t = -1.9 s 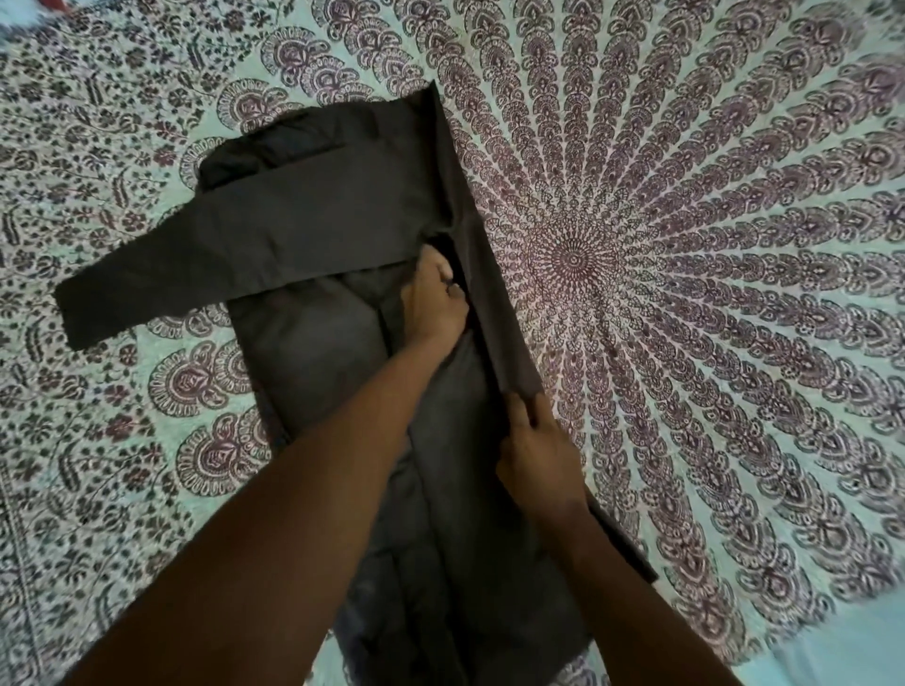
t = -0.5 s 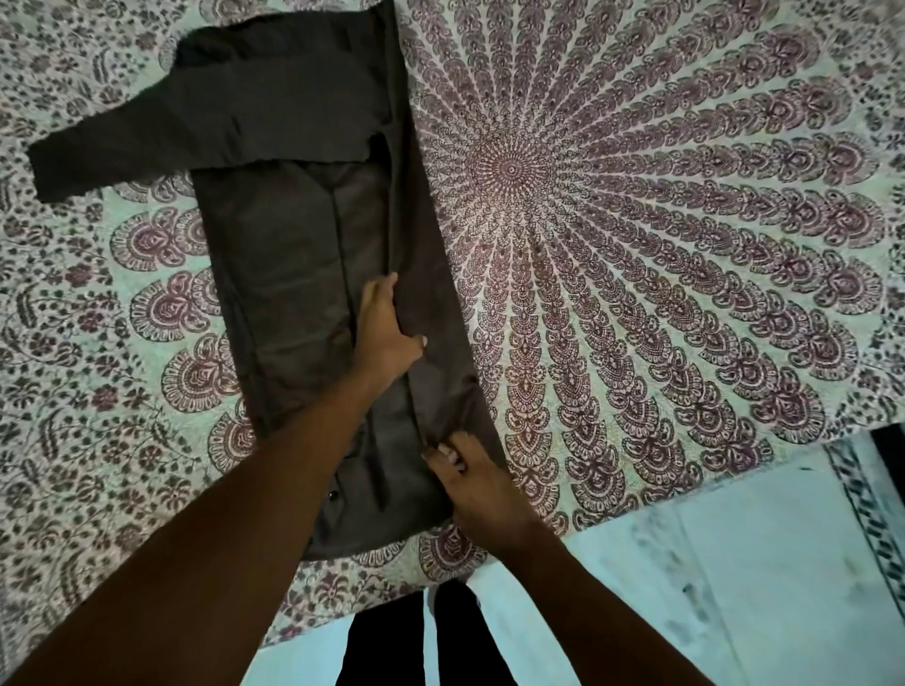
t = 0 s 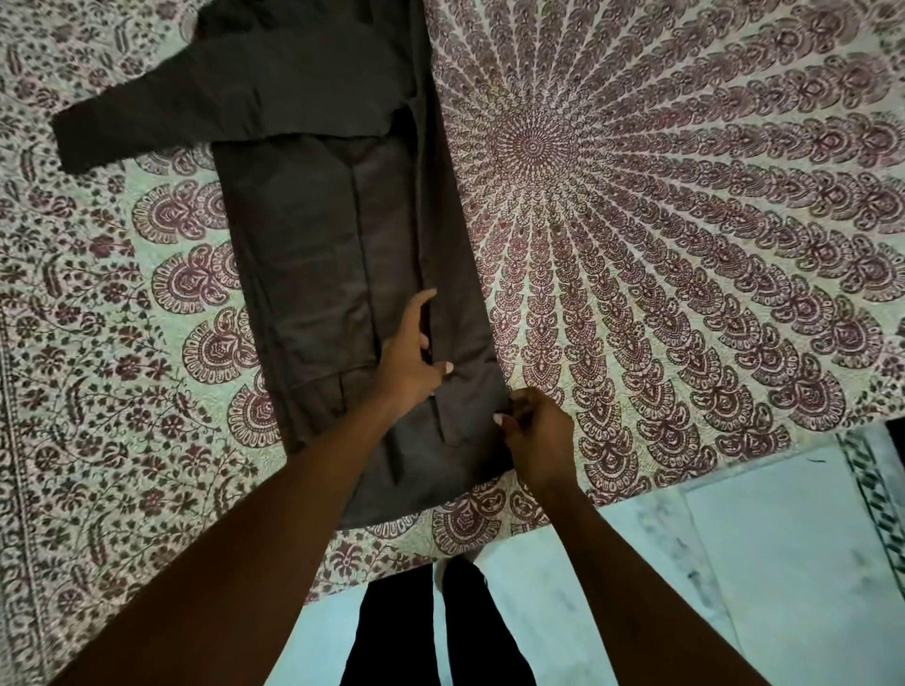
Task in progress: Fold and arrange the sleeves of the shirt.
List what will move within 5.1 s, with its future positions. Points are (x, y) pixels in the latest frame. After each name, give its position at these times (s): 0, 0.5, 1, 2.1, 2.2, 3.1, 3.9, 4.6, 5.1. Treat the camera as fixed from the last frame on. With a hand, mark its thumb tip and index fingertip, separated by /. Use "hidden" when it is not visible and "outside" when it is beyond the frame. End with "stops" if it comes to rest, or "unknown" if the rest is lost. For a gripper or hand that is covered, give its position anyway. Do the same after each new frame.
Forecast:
dark brown button-up shirt: (361, 255) (361, 259) (357, 263) (359, 223) (356, 215) (347, 199) (346, 208) (307, 199) (328, 205)
left hand: (448, 366)/(431, 290) (454, 390)/(436, 332) (422, 254)/(430, 224) (354, 114)/(350, 92) (343, 110)/(335, 93) outside/(243, 10) (218, 28)/(195, 49) (212, 78)/(200, 66) (343, 130)/(353, 99)
right hand: (498, 417)/(509, 404) (504, 408)/(500, 367) (481, 329)/(465, 310) (418, 127)/(420, 108) (410, 114)/(411, 92) (409, 96)/(389, 37) (390, 104)/(371, 51) (270, 15)/(288, 83) (353, 63)/(352, 51)

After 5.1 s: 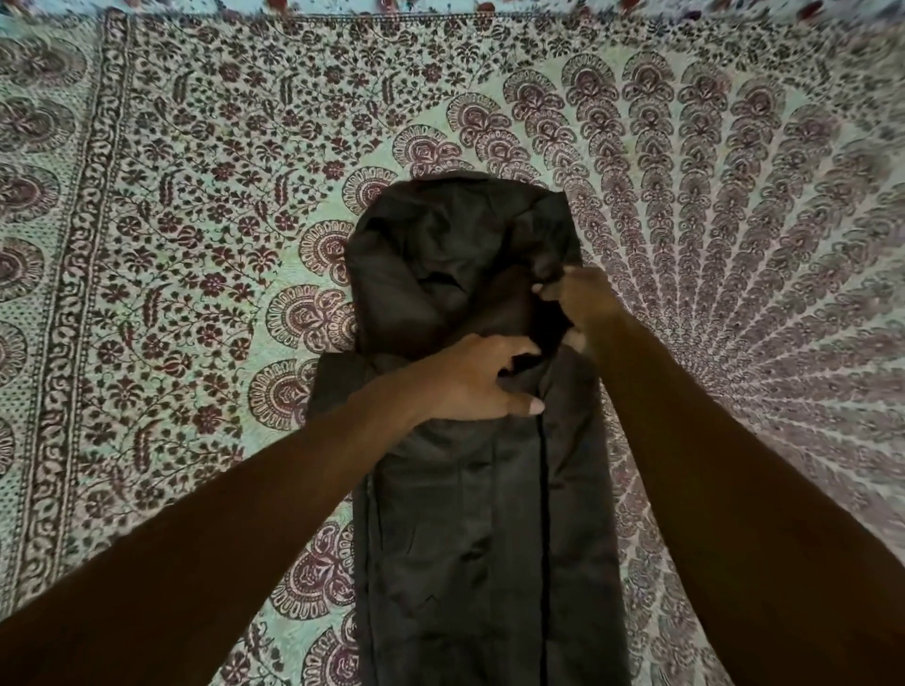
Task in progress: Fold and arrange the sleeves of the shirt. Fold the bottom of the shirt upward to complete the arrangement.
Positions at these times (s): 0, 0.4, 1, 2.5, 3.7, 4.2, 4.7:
dark brown button-up shirt: (484, 453) (499, 452) (507, 450) (503, 445) (496, 483) (505, 502) (507, 518)
left hand: (541, 413)/(543, 356) (573, 450)/(591, 413) (551, 299)/(555, 291) (543, 347)/(527, 286) (532, 577)/(528, 537) (534, 630)/(519, 615) outside
right hand: (534, 293)/(536, 282) (548, 332)/(554, 315) (559, 436)/(555, 421) (604, 580)/(571, 502) (589, 625)/(582, 568) (589, 661)/(579, 621) (600, 676)/(600, 654)

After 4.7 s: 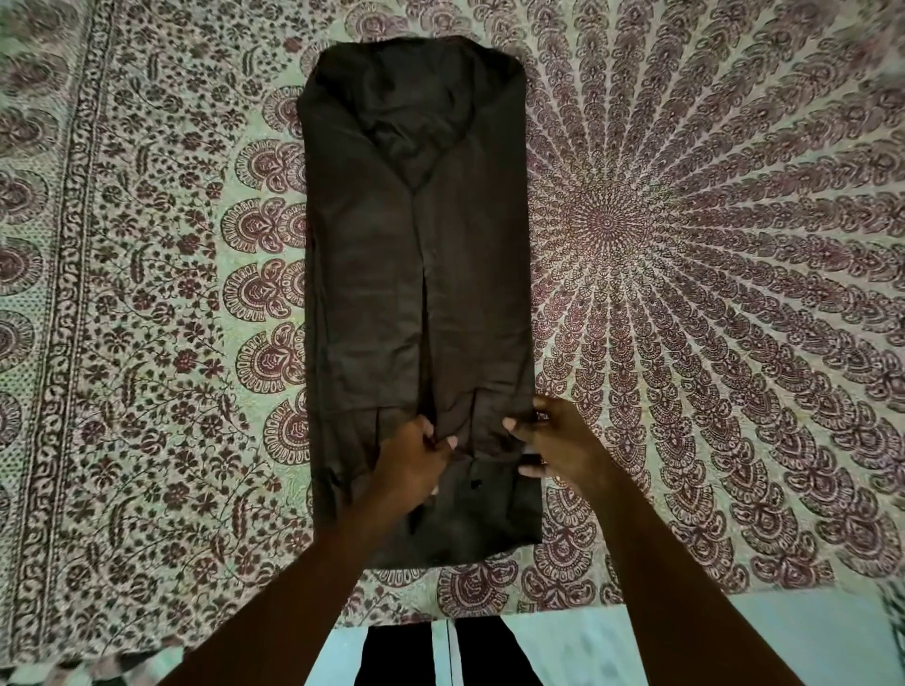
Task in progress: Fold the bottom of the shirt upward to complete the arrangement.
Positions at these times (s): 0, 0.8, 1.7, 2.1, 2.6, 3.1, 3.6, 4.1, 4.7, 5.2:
left hand: (450, 439)/(434, 448) (440, 397)/(419, 406) (461, 376)/(451, 392) (488, 377)/(448, 362) (476, 380)/(444, 376) (472, 469)/(438, 464) (461, 477)/(431, 493) (401, 476)/(359, 456) (357, 483)/(329, 468) (318, 499)/(345, 485)
right hand: (501, 424)/(504, 413) (507, 396)/(533, 394) (507, 386)/(518, 392) (517, 387)/(529, 391) (512, 392)/(522, 400) (512, 439)/(527, 433) (510, 460)/(523, 449) (496, 471)/(537, 461) (492, 475)/(531, 423) (528, 483)/(510, 475)

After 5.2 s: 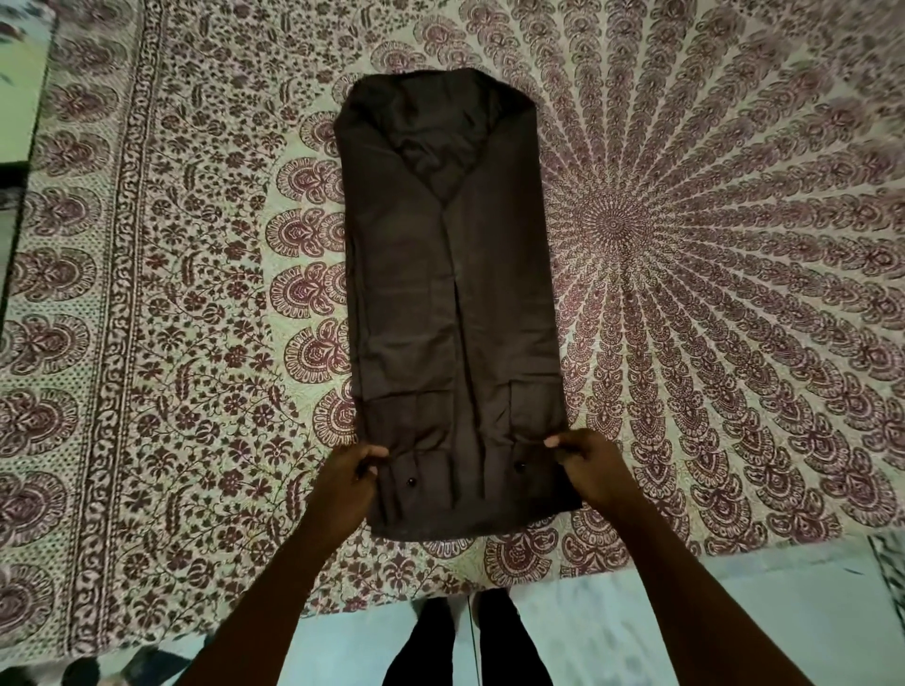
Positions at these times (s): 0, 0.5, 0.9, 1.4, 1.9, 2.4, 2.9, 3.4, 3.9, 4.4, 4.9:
left hand: (370, 476)/(399, 458) (437, 457)/(444, 419) (433, 343)/(437, 275) (454, 253)/(452, 224) (453, 227)/(436, 145) (451, 230)/(417, 151) (453, 197)/(448, 192) (477, 273)/(460, 281) (491, 328)/(470, 336) (489, 431)/(472, 372) (484, 439)/(481, 430)
right hand: (562, 453)/(545, 447) (482, 435)/(481, 391) (480, 306)/(479, 267) (478, 219)/(474, 203) (475, 153)/(492, 119) (482, 151)/(500, 120) (515, 187)/(535, 182) (532, 284)/(546, 287) (522, 333)/(538, 328) (528, 409)/(543, 388) (543, 440)/(562, 434)

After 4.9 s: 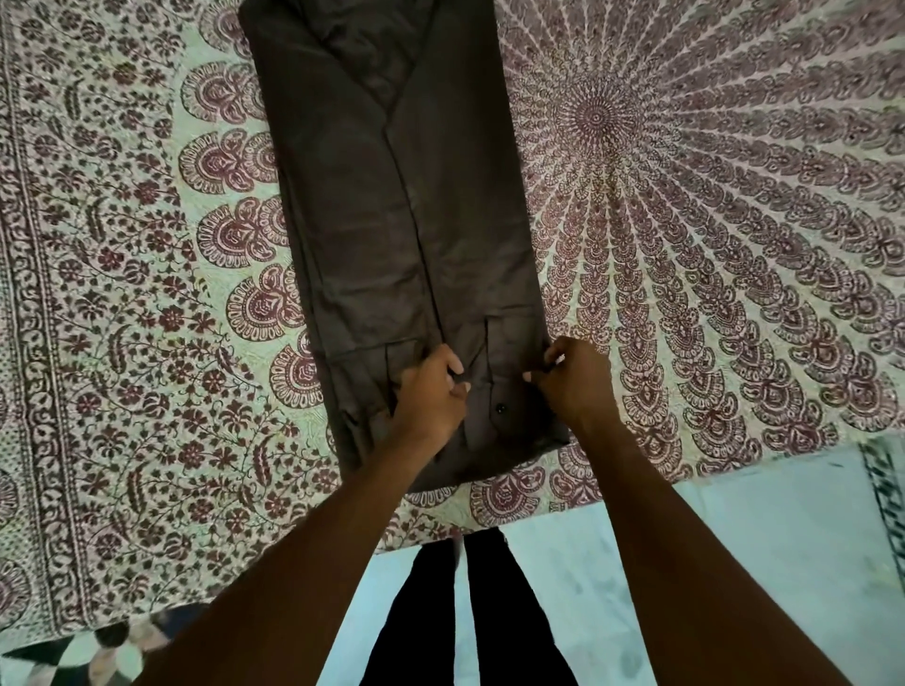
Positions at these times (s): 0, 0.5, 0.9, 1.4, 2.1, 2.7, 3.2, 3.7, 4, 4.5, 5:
dark brown button-up shirt: (414, 226) (411, 220) (409, 224) (411, 223) (397, 163) (396, 132) (389, 106) (385, 113) (385, 113) (385, 113) (383, 103)
left hand: (462, 384)/(456, 375) (414, 416)/(421, 396) (374, 420)/(331, 384) (333, 454)/(368, 415) (303, 281)/(317, 252) (323, 229)/(328, 223) (294, 196)/(296, 207) (342, 213)/(314, 176) (376, 249)/(376, 205) (289, 284)/(319, 240) (292, 242)/(316, 221)
right hand: (525, 378)/(546, 370) (523, 389)/(559, 383) (527, 400)/(552, 354) (569, 397)/(528, 371) (539, 263)/(527, 250) (512, 206)/(503, 184) (509, 147)/(512, 156) (475, 169)/(496, 136) (431, 225)/(430, 176) (554, 270)/(517, 225) (514, 229)/(496, 195)

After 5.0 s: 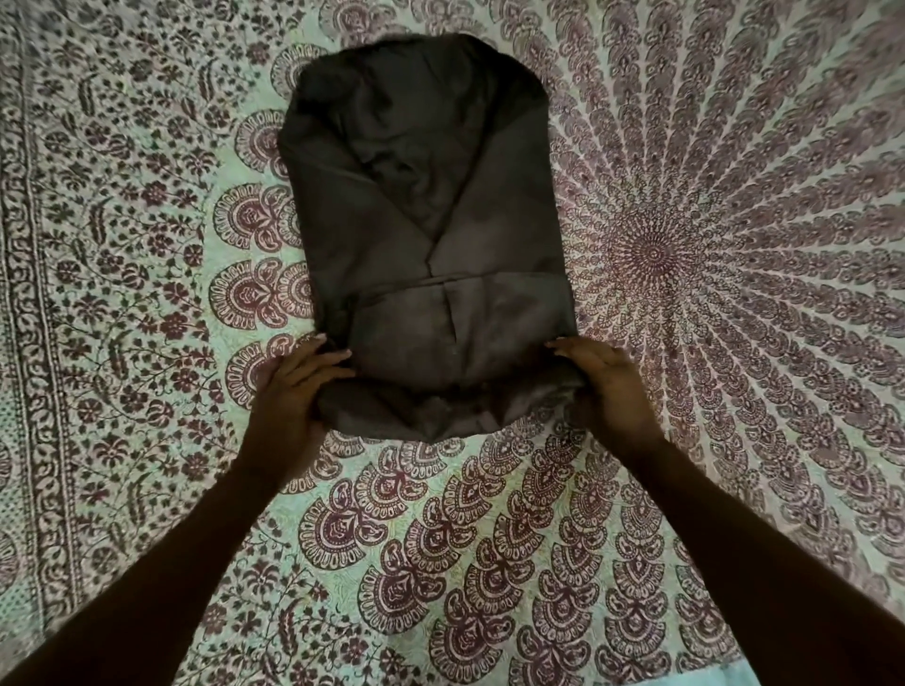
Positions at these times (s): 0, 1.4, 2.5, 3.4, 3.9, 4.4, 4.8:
dark brown button-up shirt: (431, 248) (420, 144) (414, 146) (373, 119) (402, 61) (315, 284) (260, 531)
left hand: (330, 403)/(354, 371) (290, 75)/(284, 94) (398, 125)/(365, 78) (429, 82)/(404, 91) outside (162, 194)/(193, 190) (65, 497)/(86, 453)
right hand: (567, 387)/(548, 347) (509, 21)/(526, 27) (484, 97)/(526, 65) (487, 129)/(486, 109) unknown

